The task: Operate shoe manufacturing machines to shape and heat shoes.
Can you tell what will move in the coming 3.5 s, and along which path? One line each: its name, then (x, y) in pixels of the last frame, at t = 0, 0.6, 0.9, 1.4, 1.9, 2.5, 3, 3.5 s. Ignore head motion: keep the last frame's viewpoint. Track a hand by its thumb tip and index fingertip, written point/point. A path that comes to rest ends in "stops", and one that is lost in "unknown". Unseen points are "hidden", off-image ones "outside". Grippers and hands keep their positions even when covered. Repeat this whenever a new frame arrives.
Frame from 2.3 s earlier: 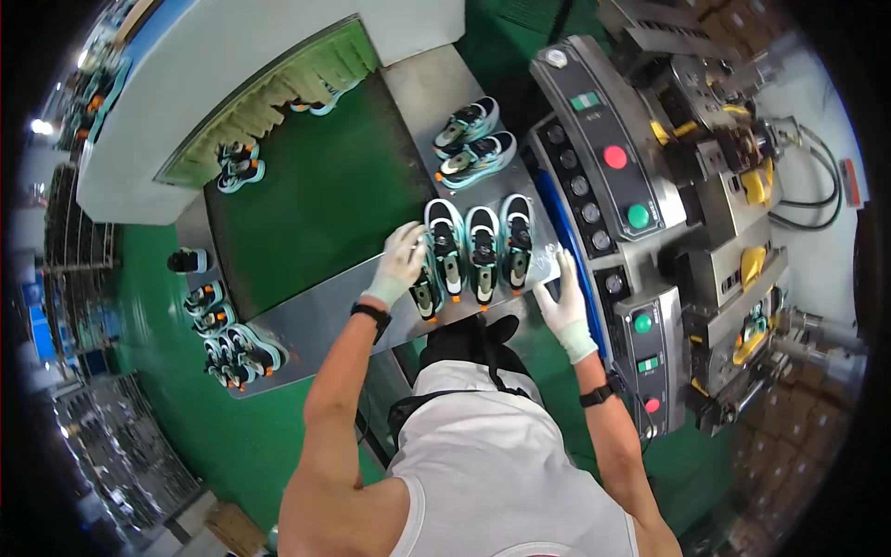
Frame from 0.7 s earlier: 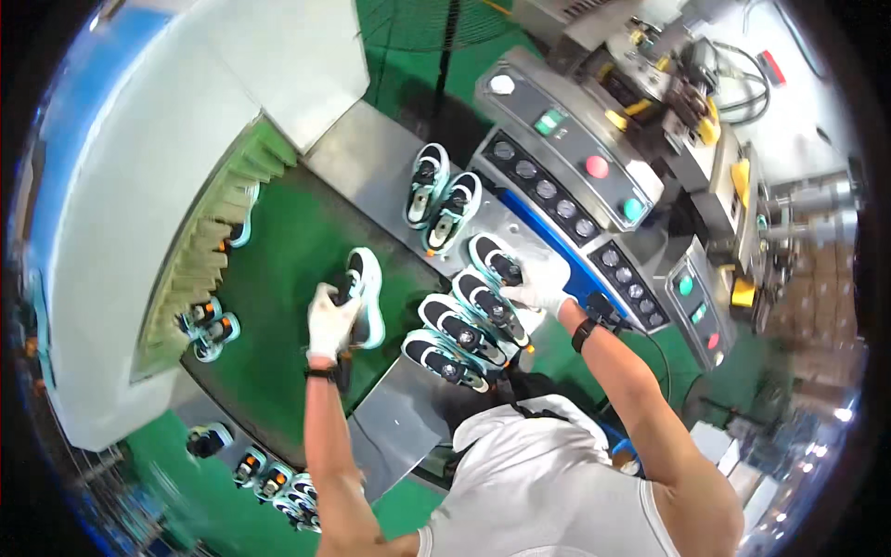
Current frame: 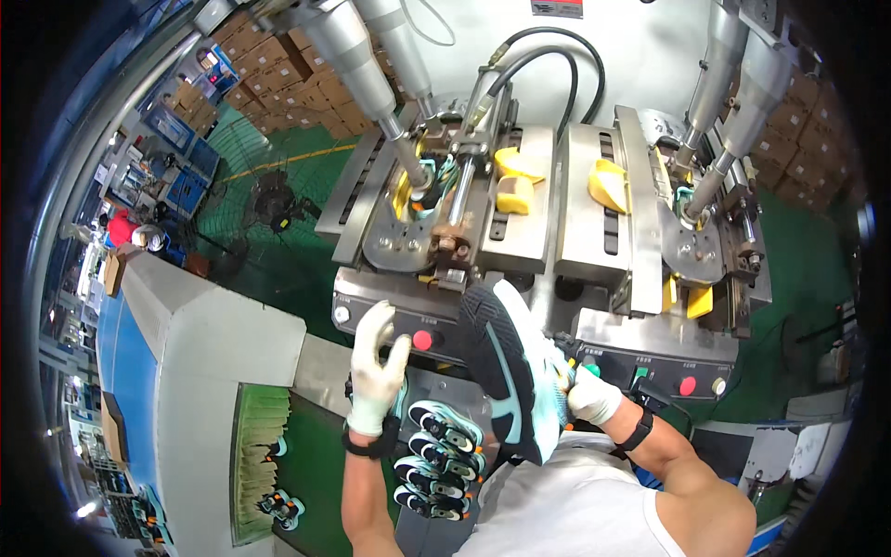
black and teal sneaker: (512, 369) (585, 312) (574, 311) (471, 240) (462, 191) (426, 217) (426, 217) hidden
black and teal sneaker: (434, 181) (438, 188) (447, 197) (378, 208) (361, 476) (416, 523) (416, 522) (419, 515)
left hand: (404, 341)/(390, 314) (443, 209)/(417, 197) (448, 205)/(428, 189) (383, 251)/(362, 237) (369, 497)/(358, 496) (438, 522)/(418, 530) (415, 522)/(409, 517) (444, 530)/(424, 527)
right hand: (563, 407)/(518, 360) (595, 378)/(586, 329) (583, 372)/(581, 330) (489, 262)/(486, 240) (446, 189)/(455, 192) (484, 356)/(468, 321) (462, 477)/(444, 450) (451, 511)/(443, 483)

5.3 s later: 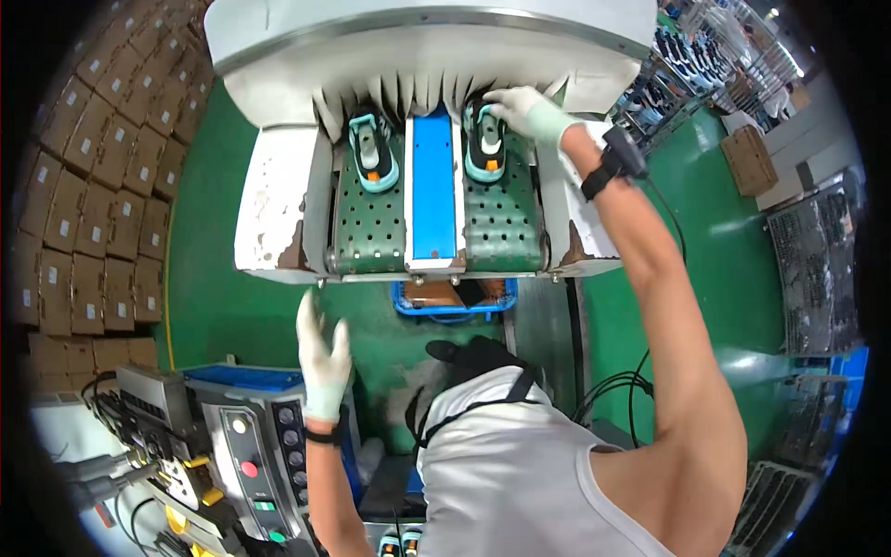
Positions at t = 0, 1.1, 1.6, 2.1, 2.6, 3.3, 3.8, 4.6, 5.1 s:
black and teal sneaker: (484, 139) hidden hidden hidden (408, 149) (408, 149) hidden hidden hidden
black and teal sneaker: outside outside outside outside (229, 467) (160, 465) (156, 424) hidden hidden
black and teal sneaker: (153, 420) (153, 420) (153, 420) (153, 420) (153, 420) (186, 482) outside outside outside
left hand: (339, 324)/(309, 294) (531, 543)/(539, 546) outside outside (174, 457)/(169, 457) (196, 500)/(199, 492) outside outside outside
right hand: (491, 108)/(486, 96) (365, 492)/(347, 490) (377, 503)/(362, 501) outside (264, 458)/(257, 448) (180, 440)/(180, 427) (166, 413)/(171, 405) (282, 455)/(252, 471) (349, 441)/(320, 437)

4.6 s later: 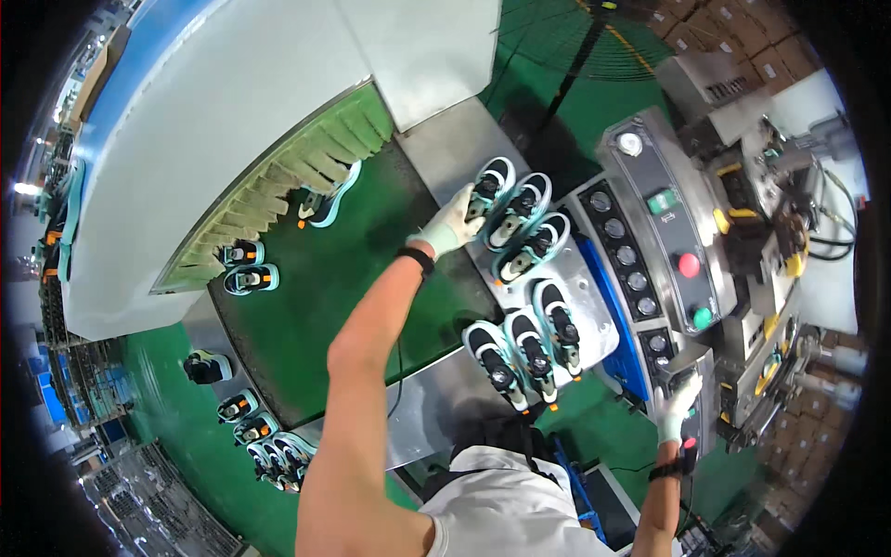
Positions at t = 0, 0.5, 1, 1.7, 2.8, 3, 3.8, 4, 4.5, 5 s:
black and teal sneaker: (830, 253) (830, 253) (830, 253) (830, 253) (718, 249) (525, 311) (433, 389) (433, 386) (407, 394) (613, 384)
black and teal sneaker: (487, 192) (470, 199) stops
black and teal sneaker: (329, 195) (340, 214) (486, 383) (744, 372) (730, 173) (720, 171) (731, 166) (731, 166) (731, 166) hidden
black and teal sneaker: (532, 248) (532, 248) (532, 248) (532, 248) (532, 248) (532, 248) (532, 248) (532, 248) (511, 250) (628, 421)
left hand: (477, 215)/(471, 187) (348, 215)/(332, 201) (453, 376)/(462, 335) (732, 199)/(741, 180) (612, 258)/(610, 223) (475, 337)/(458, 314) (434, 400)/(407, 392) (449, 406)/(418, 390) (419, 407)/(410, 394) (568, 405)/(568, 388)
right hand: (660, 390)/(694, 371) (600, 445)/(625, 429) (567, 414)/(544, 395) (729, 414)/(720, 385) (732, 176)/(728, 174) (707, 159)/(710, 162) (628, 314)/(650, 283) (612, 300)/(639, 267) (518, 245)/(541, 244) (612, 442)/(628, 423)

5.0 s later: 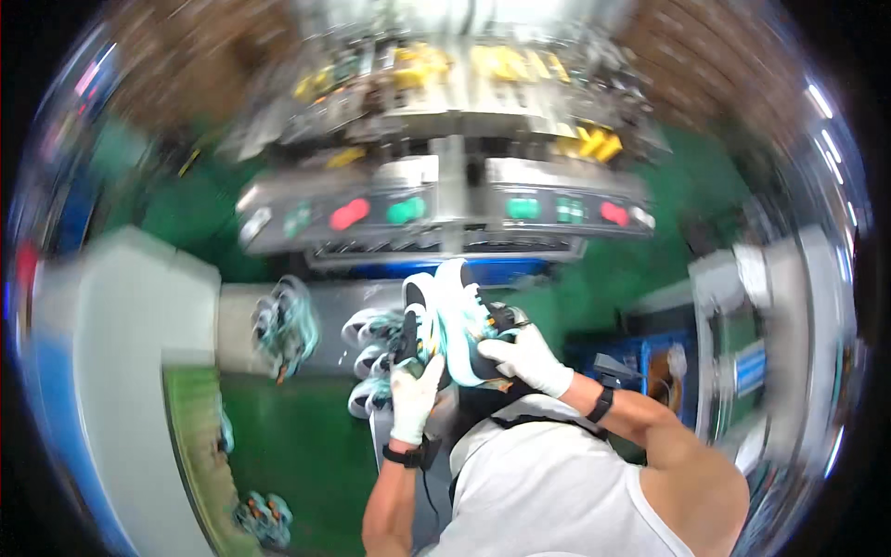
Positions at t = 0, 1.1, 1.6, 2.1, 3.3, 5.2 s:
black and teal sneaker: (419, 324) (759, 324) (759, 324) hidden hidden hidden
black and teal sneaker: (468, 323) (760, 390) (760, 390) hidden hidden hidden
black and teal sneaker: (274, 521) (274, 521) (274, 521) (274, 521) (312, 514) (573, 107)
left hand: (439, 365)/(429, 355) (728, 336)/(739, 313) (417, 451)/(390, 445) (376, 517)/(366, 521) (306, 526)/(306, 526) (503, 198)/(488, 176)
right hand: (488, 344)/(492, 314) (762, 371)/(775, 356) (688, 448)/(685, 443) unknown

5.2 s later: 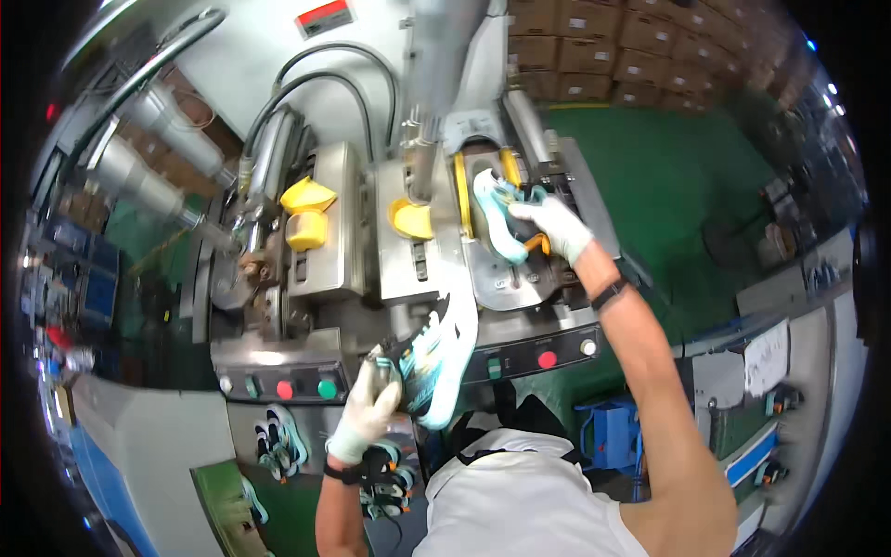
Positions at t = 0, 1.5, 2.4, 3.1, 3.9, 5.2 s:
black and teal sneaker: (434, 359) (279, 444) stops
black and teal sneaker: hidden hidden (187, 411) (276, 236) (225, 377) (378, 524)
black and teal sneaker: (504, 216) hidden hidden (489, 163) (489, 163) hidden
black and teal sneaker: (253, 501) (257, 491) (339, 502) (418, 325) (250, 277) (249, 299)
left hand: (397, 385)/(389, 351) (260, 483)/(251, 483) (319, 537)/(305, 501) (283, 263)/(261, 249) (233, 388)/(215, 380) (409, 519)/(395, 528)
right hand: (513, 206)/(509, 201) (502, 378)/(490, 351) (344, 504)/(353, 516) (443, 368)/(440, 318) (278, 271)/(281, 268) (340, 408)/(323, 375)

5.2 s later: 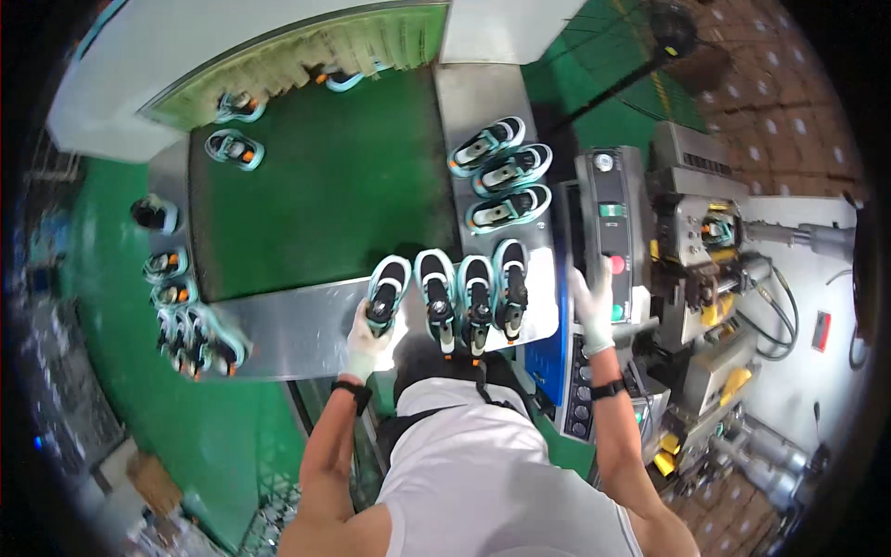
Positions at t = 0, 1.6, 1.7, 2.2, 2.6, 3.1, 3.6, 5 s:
black and teal sneaker: (386, 295) outside outside outside outside hidden hidden hidden
black and teal sneaker: (508, 209) outside outside outside hidden hidden hidden hidden
black and teal sneaker: (437, 298) (437, 298) (437, 298) (437, 298) (437, 298) (437, 298) (437, 298) outside
black and teal sneaker: (475, 302) (475, 302) (475, 302) (475, 302) (475, 302) (482, 308) (456, 310) outside
black and teal sneaker: (510, 288) (510, 288) (510, 288) (510, 288) (510, 288) (518, 292) (497, 307) outside
left hand: (391, 327)/(367, 302) outside outside (490, 501)/(510, 494) (425, 286)/(417, 246) (491, 332)/(492, 310) (457, 326)/(453, 305) unknown
right hand: (573, 275)/(604, 254) outside outside (501, 541)/(510, 543) (512, 413)/(533, 399) (499, 319)/(528, 301) (483, 340)/(507, 321) outside

